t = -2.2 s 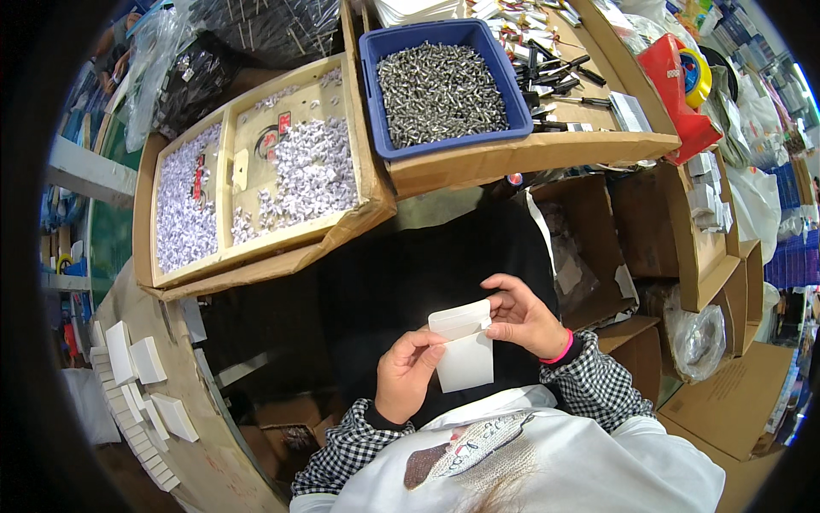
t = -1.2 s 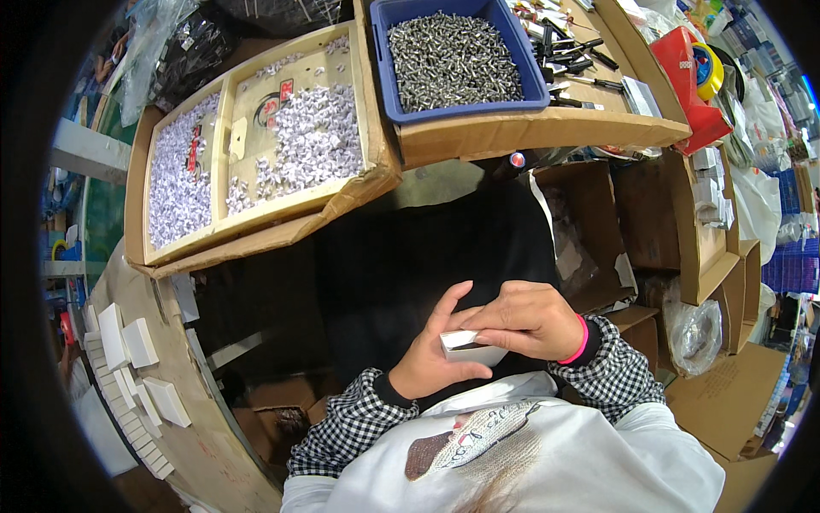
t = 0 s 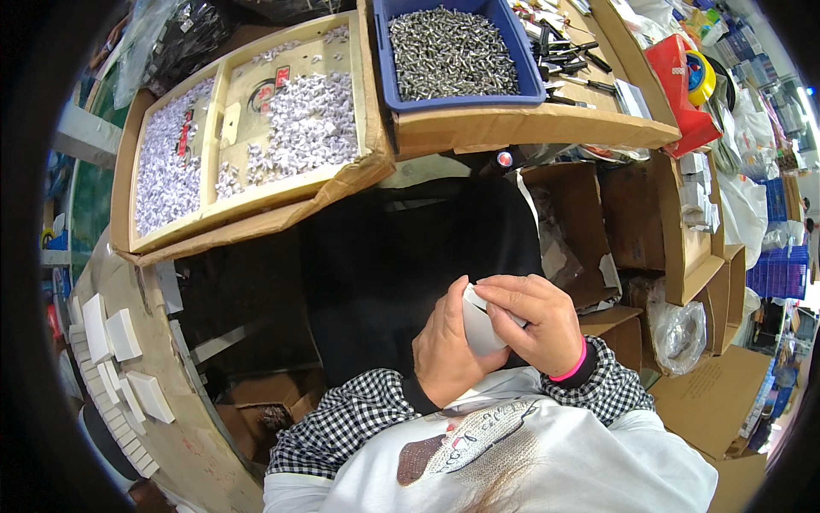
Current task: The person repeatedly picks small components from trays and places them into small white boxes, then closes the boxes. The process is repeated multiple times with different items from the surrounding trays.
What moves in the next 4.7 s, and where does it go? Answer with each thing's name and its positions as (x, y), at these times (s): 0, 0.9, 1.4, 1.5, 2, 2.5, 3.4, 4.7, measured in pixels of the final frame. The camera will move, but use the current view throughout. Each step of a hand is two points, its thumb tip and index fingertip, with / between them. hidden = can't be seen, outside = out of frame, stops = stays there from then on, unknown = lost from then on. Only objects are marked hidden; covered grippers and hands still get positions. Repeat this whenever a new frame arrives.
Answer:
small white cardboard box: (484, 323) (453, 344) (452, 352) (443, 353) (441, 345) (435, 345) (409, 319) (423, 320)
strip of clear tape: hidden hidden hidden hidden hidden (709, 113) (684, 131) (432, 307)
left hand: (500, 348)/(460, 275) (455, 356)/(432, 317) (452, 355)/(438, 330) (447, 351)/(438, 327) (437, 339)/(435, 321) (431, 336)/(429, 313) (402, 314)/(390, 288) (425, 334)/(420, 304)
right hand: (497, 308)/(485, 290) (472, 334)/(467, 308) (469, 340)/(466, 326) (465, 345)/(461, 334) (693, 177)/(697, 170) (721, 114)/(712, 106) (682, 143)/(673, 138) (433, 312)/(436, 291)

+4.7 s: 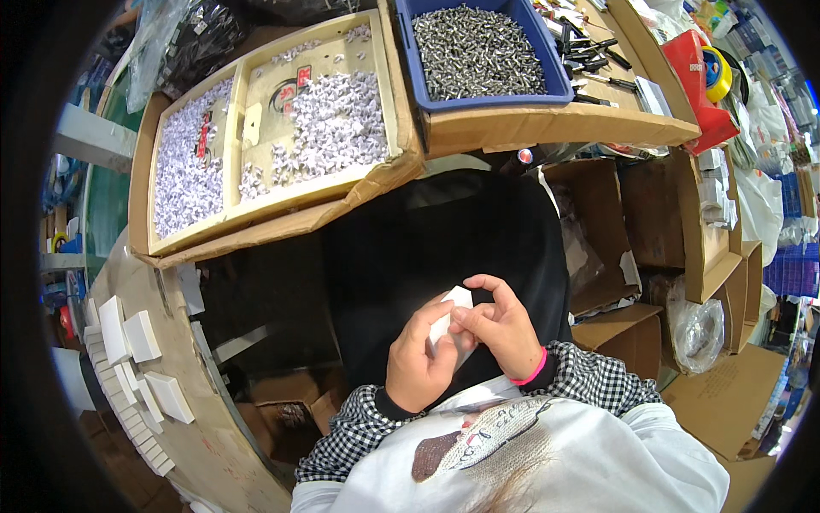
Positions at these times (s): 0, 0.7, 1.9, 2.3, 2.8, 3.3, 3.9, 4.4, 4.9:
small white cardboard box: (448, 318) (190, 329) (129, 377) stops
small white cardboard box: outside outside outside (410, 104) (437, 321) (447, 307) (476, 319) stops
left hand: (452, 332)/(447, 302) (186, 361)/(150, 357) (398, 297)/(402, 283) (332, 323)/(361, 193) (453, 410)/(454, 239) (467, 368)/(448, 253) (447, 321)/(470, 285) (449, 325)/(435, 275) (445, 323)/(438, 292)
right hand: (460, 311)/(462, 289) (447, 314)/(435, 305) outside (527, 110)/(513, 117) (479, 318)/(461, 286) (494, 314)/(492, 269) (507, 304)/(489, 272) (501, 307)/(492, 264) (501, 299)/(501, 268)

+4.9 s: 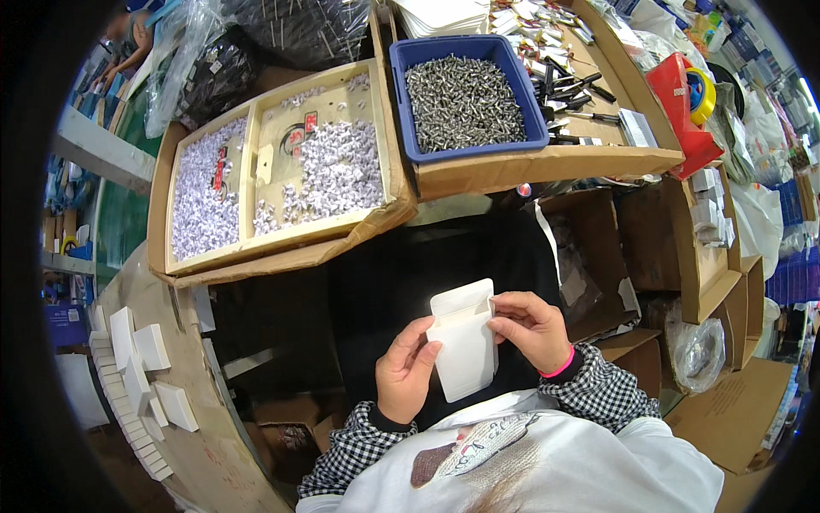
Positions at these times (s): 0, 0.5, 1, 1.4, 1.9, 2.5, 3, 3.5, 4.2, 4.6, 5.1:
small white cardboard box: (464, 344) (464, 352) (462, 363) (468, 374) (469, 377) (473, 376) (464, 376) (468, 375) (474, 380) (467, 368) (451, 356)
left hand: (440, 350)/(433, 321) (439, 352)/(439, 321) (434, 354)/(439, 343) (445, 365)/(446, 343) (462, 385)/(448, 324) (502, 402)/(487, 312) (476, 389)/(454, 326) (460, 379)/(445, 346) (463, 375)/(449, 353) (449, 360)/(438, 339) (431, 339)/(421, 322)
right hand: (492, 328)/(492, 299) (493, 337)/(487, 310) (488, 334)/(478, 316) (492, 360)/(484, 343) (483, 370)/(467, 348) (486, 366)/(472, 349) (480, 365)/(462, 342) (479, 364)/(474, 332) (481, 364)/(475, 338) (476, 348)/(466, 334) (702, 151)/(698, 148)

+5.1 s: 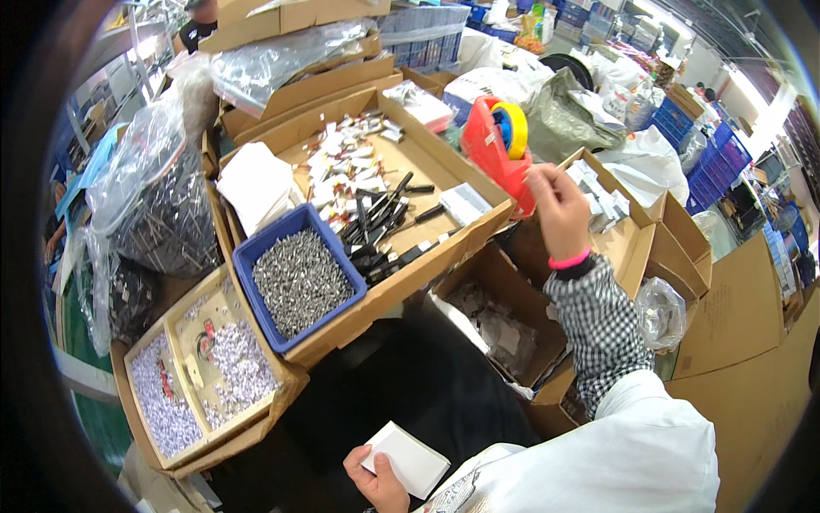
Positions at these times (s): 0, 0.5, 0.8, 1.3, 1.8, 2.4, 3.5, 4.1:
small white cardboard box: (407, 460) (407, 462) (404, 461) (397, 457) (395, 448) (388, 452) (392, 464) (435, 453)
strip of clear tape: hidden (529, 154) (540, 161) (531, 183) (398, 437) (388, 439) hidden hidden
left hand: (384, 455)/(369, 446) (381, 455)/(367, 445) (377, 454)/(362, 446) (379, 455)/(354, 446) (402, 452)/(376, 443) (399, 457)/(364, 446) (380, 458)/(367, 452) (438, 479)/(431, 428)
right hand: (529, 183)/(526, 180) (542, 145)/(534, 154) (558, 153)/(547, 165) (539, 196)/(529, 197) (404, 429)/(389, 408) (396, 441)/(385, 418) (398, 472)/(389, 438) (412, 444)/(405, 434)

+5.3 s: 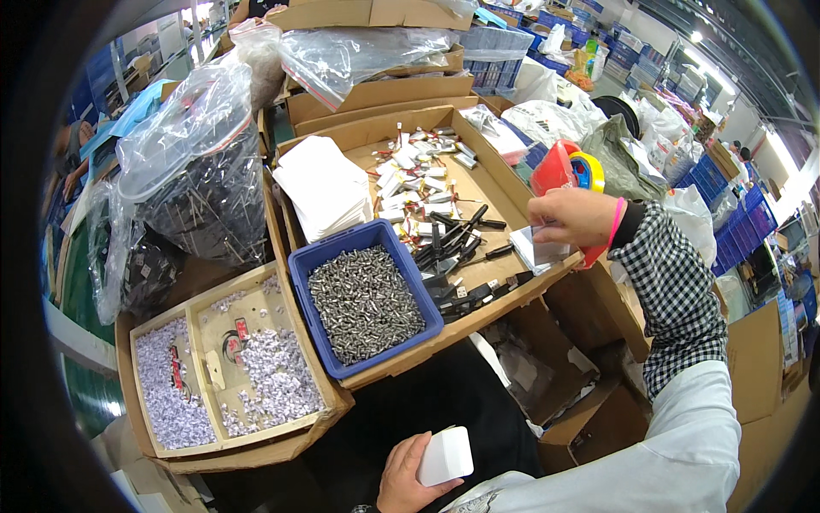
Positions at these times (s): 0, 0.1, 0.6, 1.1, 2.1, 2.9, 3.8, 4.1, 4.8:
small white cardboard box: hidden hidden (432, 452) (415, 452) (425, 481) (414, 485) (421, 469) (414, 472) (407, 473)
small clear plastic bag: (548, 244) (547, 224) (417, 147) (424, 146) (405, 464) hidden hidden hidden hidden
black stick-shaped component: hidden hidden hidden hidden hidden hidden (424, 257) (441, 270) (395, 477)
right hand: (537, 236)/(536, 219) (531, 214)/(523, 193) (413, 135)/(412, 128) (419, 136)/(416, 126) (430, 456)/(398, 460) (498, 237)/(493, 230) (433, 277)/(425, 257) (457, 273)/(452, 264) (411, 480)/(397, 466)

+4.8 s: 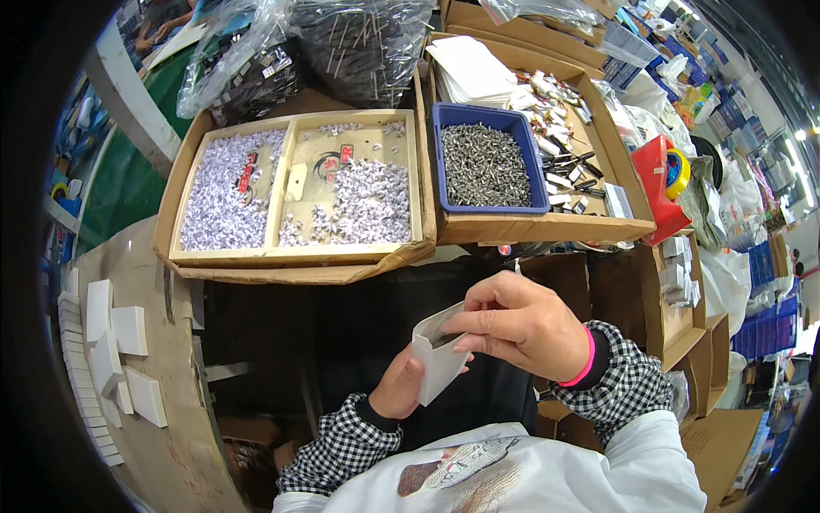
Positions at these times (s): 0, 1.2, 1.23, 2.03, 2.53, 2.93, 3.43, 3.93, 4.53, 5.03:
small white cardboard box: (439, 355) (443, 386) (443, 386) (412, 366) (390, 348) (380, 347) (365, 343) (356, 342) stops
left hand: (411, 357)/(457, 324) (431, 395)/(421, 362) (435, 395)/(427, 363) (400, 374)/(389, 341) (388, 361)/(363, 327) (377, 358)/(352, 327) (361, 355)/(339, 325) (353, 354)/(331, 326) stops
right hand: (463, 347)/(456, 325) (478, 382)/(477, 364) (478, 380)/(477, 366) (485, 152)/(487, 146) (398, 318)/(392, 307) (329, 204)/(327, 199) (313, 167)/(311, 157) (262, 179)/(260, 174) (267, 178)/(267, 171) (313, 197)/(315, 186)

